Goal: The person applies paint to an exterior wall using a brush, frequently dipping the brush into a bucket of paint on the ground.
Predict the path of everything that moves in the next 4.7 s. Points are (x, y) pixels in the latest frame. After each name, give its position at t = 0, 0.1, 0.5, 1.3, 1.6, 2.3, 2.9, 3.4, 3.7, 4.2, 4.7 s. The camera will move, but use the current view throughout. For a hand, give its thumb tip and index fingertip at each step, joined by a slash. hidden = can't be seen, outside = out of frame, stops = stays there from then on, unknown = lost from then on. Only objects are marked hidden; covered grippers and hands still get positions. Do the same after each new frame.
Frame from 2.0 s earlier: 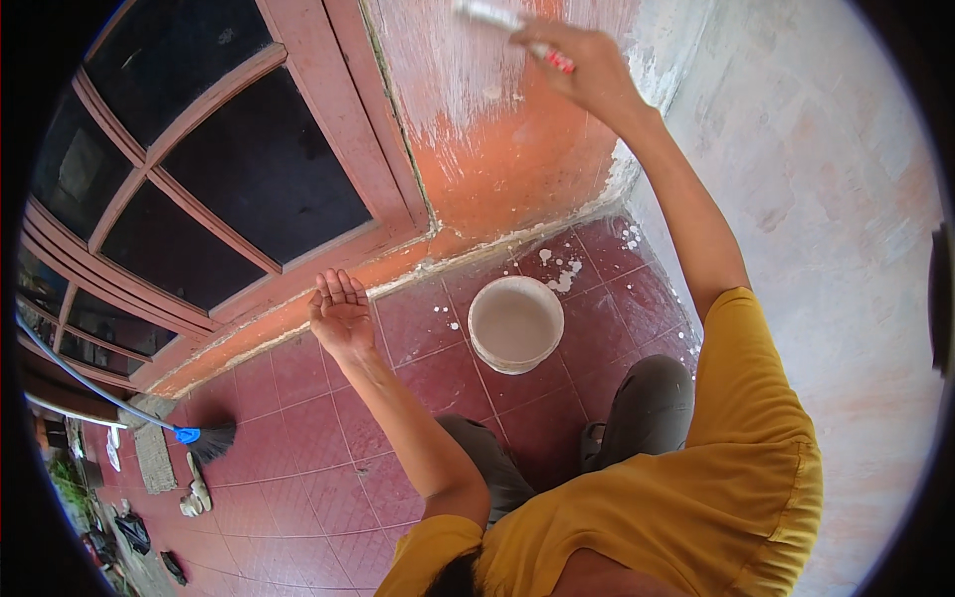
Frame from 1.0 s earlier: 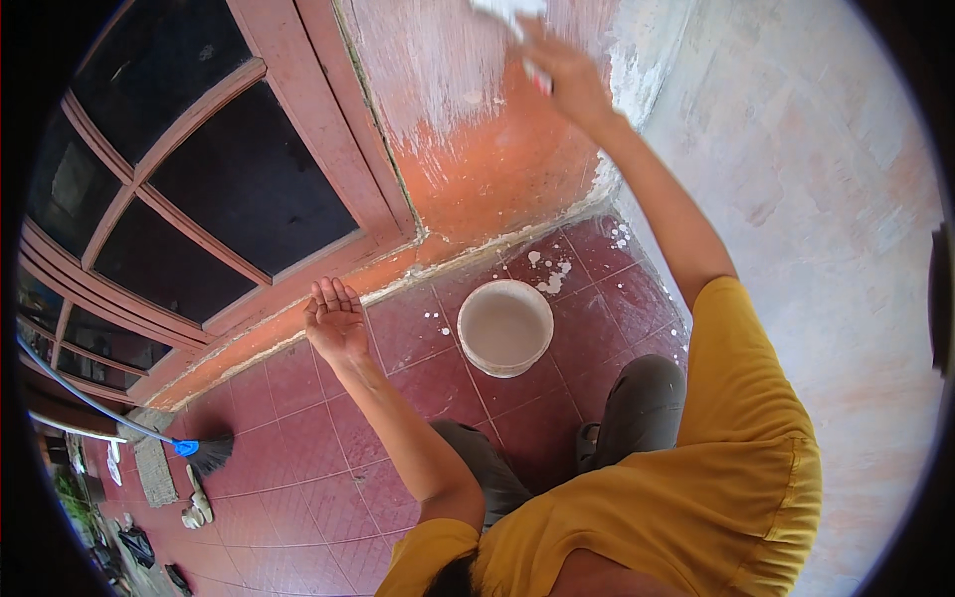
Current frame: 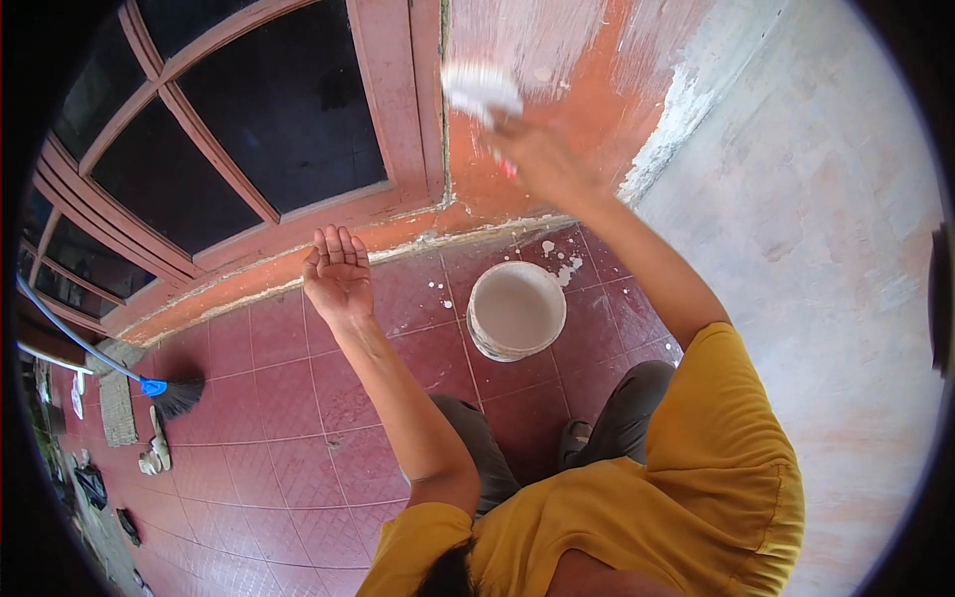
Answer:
white paintbrush with red-marked handle: (486, 107) (481, 180) (495, 130) (526, 5) (485, 119) (544, 173) (510, 312) (542, 287) stops
left hand: (316, 244)/(321, 228) (312, 249)/(316, 232) (313, 249)/(318, 231) (309, 252)/(314, 233) (313, 246)/(319, 228) (299, 246)/(304, 227) (284, 255)/(287, 238) (313, 255)/(315, 238) (306, 251)/(307, 235) stops
right hand: (513, 139)/(490, 124) (513, 193)/(495, 182) (527, 137)/(519, 130) (549, 60)/(518, 36) (522, 167)/(494, 155) (564, 170)/(552, 157) (514, 310)/(511, 311) (562, 262)/(555, 264) (572, 254)/(565, 258) (573, 241)/(561, 252) (571, 255)/(556, 254)

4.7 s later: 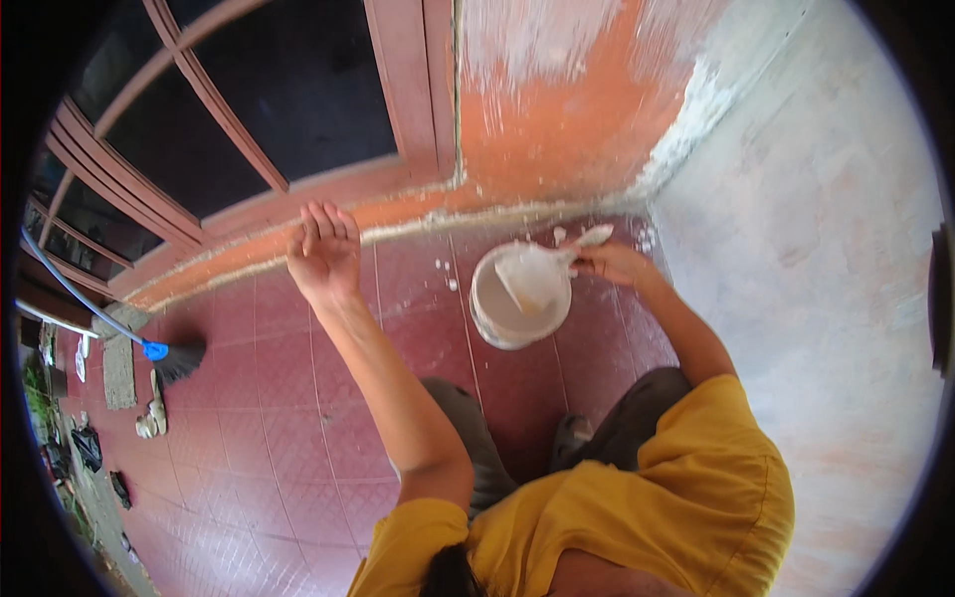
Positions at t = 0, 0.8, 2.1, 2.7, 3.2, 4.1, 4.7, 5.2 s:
white paintbrush with red-marked handle: (549, 266) (596, 7) (492, 124) (487, 159) (486, 133) (503, 103) (497, 93) (490, 112)
right hand: (577, 240)/(563, 239) (617, 21)/(612, 5) (525, 141)/(499, 128) (515, 180)/(491, 163) (511, 170)/(488, 154) (518, 125)/(505, 113) (516, 114)/(503, 107) (520, 139)/(495, 120)

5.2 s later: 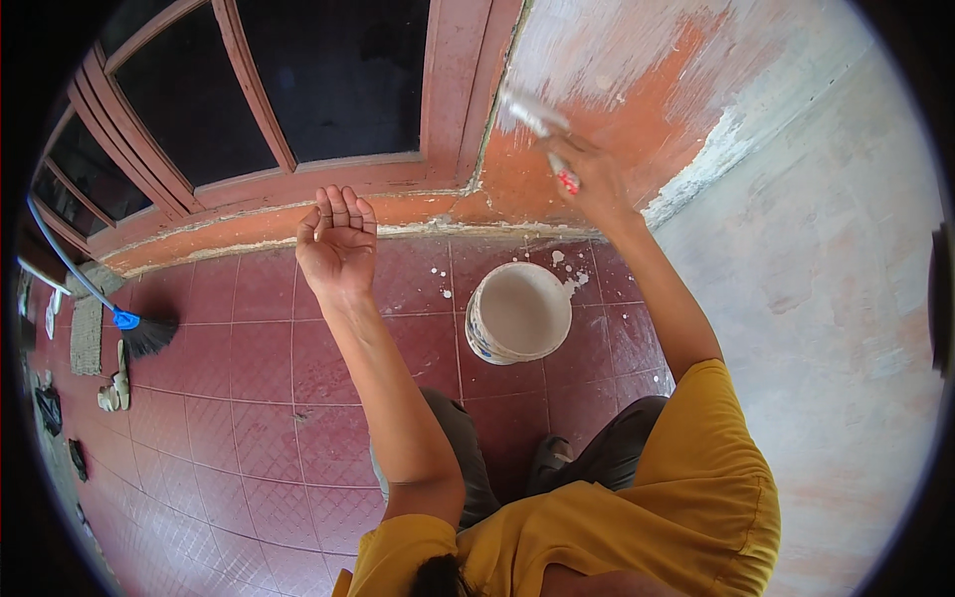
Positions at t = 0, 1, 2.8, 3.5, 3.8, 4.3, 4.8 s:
white paintbrush with red-marked handle: (537, 128) (534, 137) (536, 128) (641, 2) (538, 142) (522, 137) (524, 148)
right hand: (560, 160)/(542, 138) (561, 166)/(540, 140) (567, 131)/(554, 121) (642, 10)/outside (557, 183)/(540, 168) (536, 186)/(521, 166) (553, 179)/(536, 164)

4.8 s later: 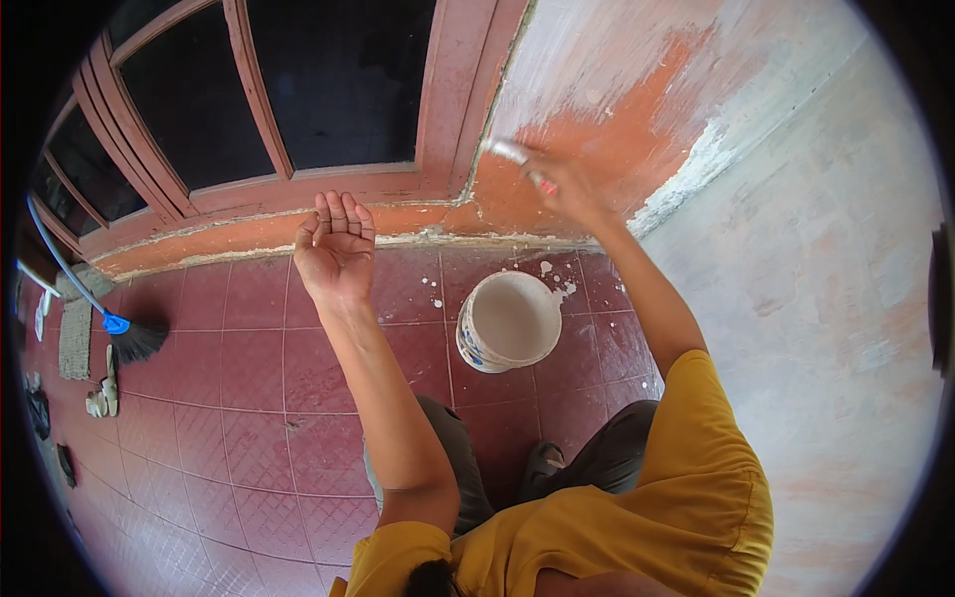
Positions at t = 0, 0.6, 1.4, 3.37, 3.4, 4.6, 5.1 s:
white paintbrush with red-marked handle: (516, 158) (518, 180) (518, 172) (538, 140) (540, 131) (539, 158) outside
right hand: (543, 189)/(528, 174) (530, 181)/(523, 177) (538, 185)/(527, 176) (542, 169)/(529, 161) (546, 165)/(532, 154) (553, 212)/(540, 182) outside

